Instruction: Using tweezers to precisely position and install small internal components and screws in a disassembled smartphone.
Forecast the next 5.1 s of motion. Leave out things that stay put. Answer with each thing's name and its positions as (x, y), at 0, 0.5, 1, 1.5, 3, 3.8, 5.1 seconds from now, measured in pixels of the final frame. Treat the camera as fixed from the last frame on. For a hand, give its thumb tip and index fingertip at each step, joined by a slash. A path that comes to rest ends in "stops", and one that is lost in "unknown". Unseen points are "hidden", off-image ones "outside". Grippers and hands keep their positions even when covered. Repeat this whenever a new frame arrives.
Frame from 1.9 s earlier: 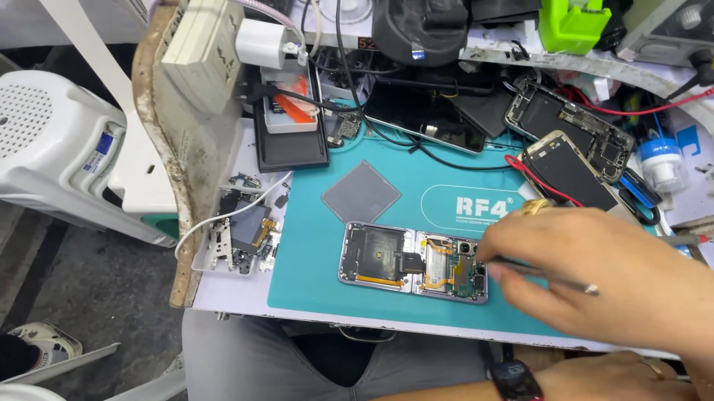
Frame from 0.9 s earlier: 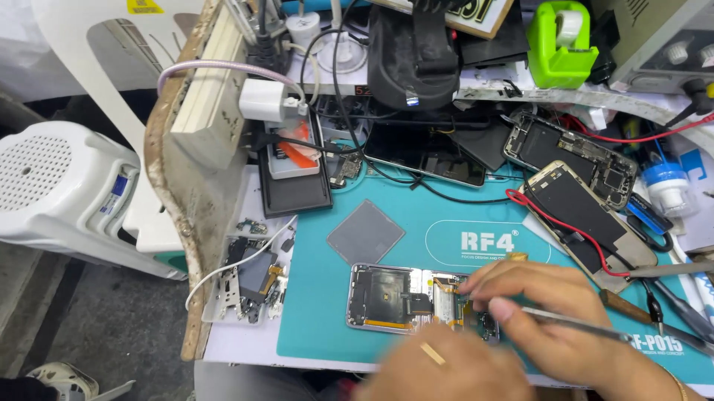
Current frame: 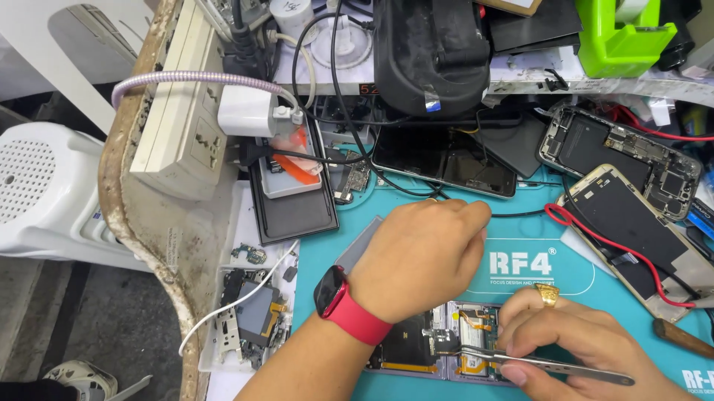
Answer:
metal tweezers: (544, 364) (536, 340) (532, 331) (530, 325) (531, 324) (522, 330) (524, 325)
left hand: (475, 233)/(459, 242) (462, 224)/(449, 233) (461, 222)/(446, 229) (463, 222)/(447, 229) (458, 220)/(445, 225) (460, 224)/(448, 227) (456, 241)/(456, 240)
right hand: (506, 363)/(509, 358) (518, 342)/(512, 333) (513, 325)/(515, 333) (510, 323)/(515, 332) (514, 323)/(516, 329) (511, 333)/(503, 331) (518, 329)/(506, 322)

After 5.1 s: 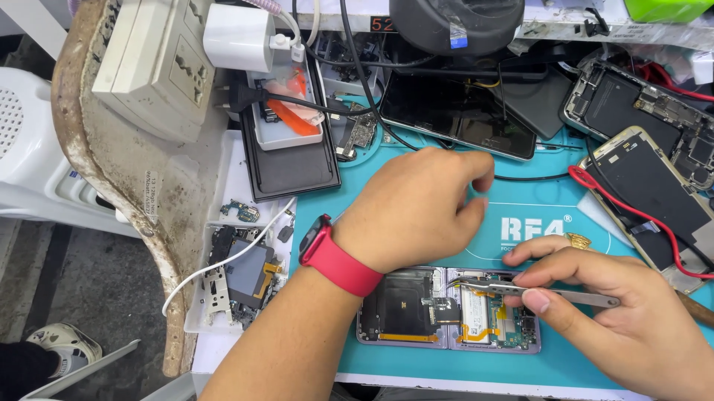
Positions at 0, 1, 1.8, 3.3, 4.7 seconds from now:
metal tweezers: (535, 294) (524, 292) (529, 297) (534, 303) (626, 268)
opened purple flip phone: (447, 309) (447, 313) (449, 314) (452, 317) (465, 320)
left hand: (471, 202)/(471, 202) (477, 276)/(478, 240) (477, 277)/(480, 238) (478, 279)/(482, 236) (471, 259)/(450, 270)
right hand: (529, 298)/(516, 291) (526, 299)/(510, 297) (533, 302)/(520, 296) (537, 308)/(524, 303) (573, 264)/(570, 258)

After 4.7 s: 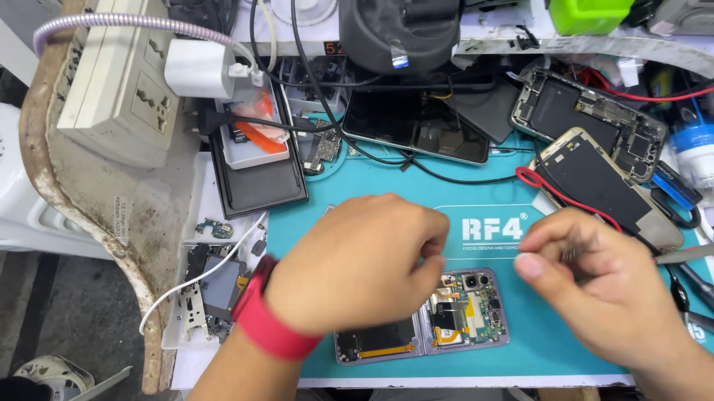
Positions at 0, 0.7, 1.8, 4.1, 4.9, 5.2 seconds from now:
metal tweezers: (571, 258) (502, 329) (562, 263) (650, 281) (531, 265) (533, 267)
opened purple flip phone: (422, 317) (430, 325) (423, 324) (419, 312) (413, 305) (413, 305)
gray square back cover: (334, 226) (334, 226) (334, 226) (334, 226) (351, 228) (353, 227)
left hand: (425, 260)/(407, 272) (420, 319)/(424, 317) (430, 327)/(426, 311) (451, 364)/(436, 284) (374, 249)/(332, 239) (369, 248)/(328, 203)
right hand: (526, 258)/(524, 253) (456, 314)/(438, 290) (513, 253)/(511, 256) outside/(701, 252) (519, 278)/(506, 256) (517, 280)/(504, 258)

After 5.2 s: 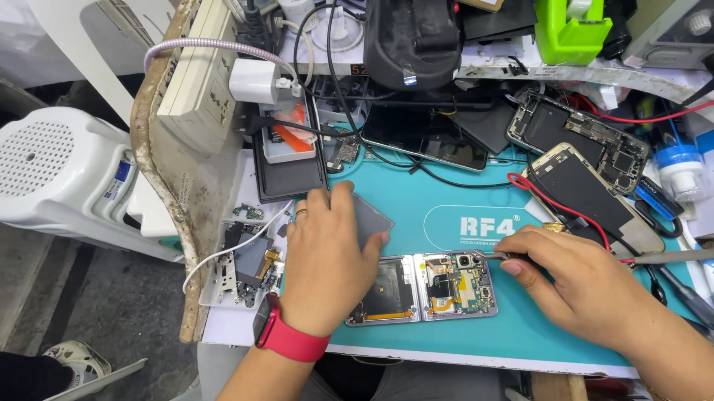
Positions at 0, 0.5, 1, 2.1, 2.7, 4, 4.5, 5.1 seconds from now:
metal tweezers: (524, 258) (524, 260) (525, 258) (488, 278) (492, 280) (481, 284) (486, 275) (489, 295)
opened purple flip phone: (417, 288) (417, 288) (417, 288) (431, 288) (428, 298) (429, 296) (428, 297) (418, 282)
gray square back cover: (368, 221) (361, 221) (391, 194) (380, 207) stops
left hand: (381, 235)/(349, 194) (381, 235)/(333, 221) (392, 203)/(385, 183) (455, 339)/(454, 250) (454, 322)/(450, 268) (446, 316)/(444, 287) (452, 340)/(456, 275) (410, 327)/(400, 265)
right hand: (509, 269)/(500, 251) (510, 268)/(500, 256) (513, 266)/(503, 254) (513, 270)/(496, 269) (510, 271)/(491, 270) (506, 273)/(482, 276) (514, 271)/(494, 261) (512, 300)/(498, 288)

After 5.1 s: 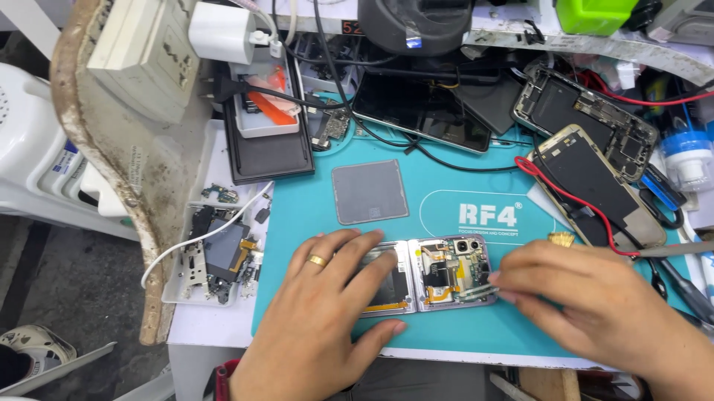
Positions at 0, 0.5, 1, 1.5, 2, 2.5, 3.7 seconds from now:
metal tweezers: (486, 291) (460, 309) (459, 308) (466, 309) (463, 308) (459, 311) (474, 313)
opened purple flip phone: (411, 276) (421, 281) (420, 285) (424, 283) (418, 278) (415, 277) (423, 292)
left hand: (402, 327)/(393, 260) (379, 320)/(376, 264) (382, 322)/(375, 265) (372, 322)/(378, 265) (377, 322)/(376, 266) (380, 325)/(375, 264) (380, 317)/(376, 261)
right hand: (511, 297)/(497, 284) (487, 312)/(471, 300) (485, 312)/(473, 302) (494, 314)/(479, 304) (494, 318)/(475, 304) (488, 321)/(472, 306) (507, 329)/(480, 313)

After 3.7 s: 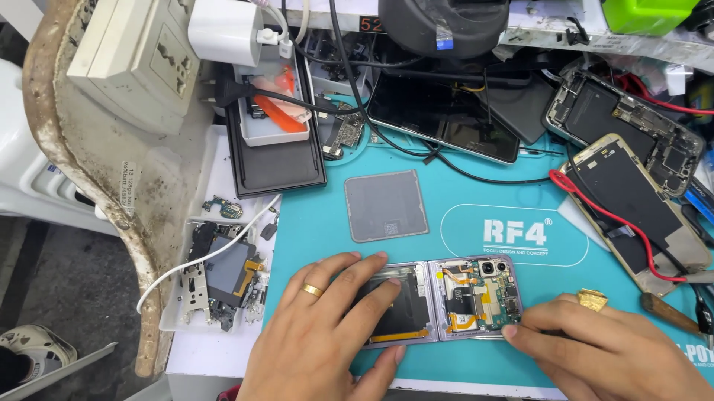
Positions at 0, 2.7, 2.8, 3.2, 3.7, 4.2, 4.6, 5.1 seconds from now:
opened purple flip phone: (434, 301) (454, 260) (454, 260) (434, 293) (430, 328) (439, 326) (447, 299) (443, 305)
right hand: (536, 356)/(506, 339) (531, 301)/(515, 285) (530, 290)/(511, 275) (529, 338)/(515, 324) (542, 358)/(517, 336) (538, 368)/(515, 341) (562, 359)/(522, 331) (537, 364)/(506, 339)

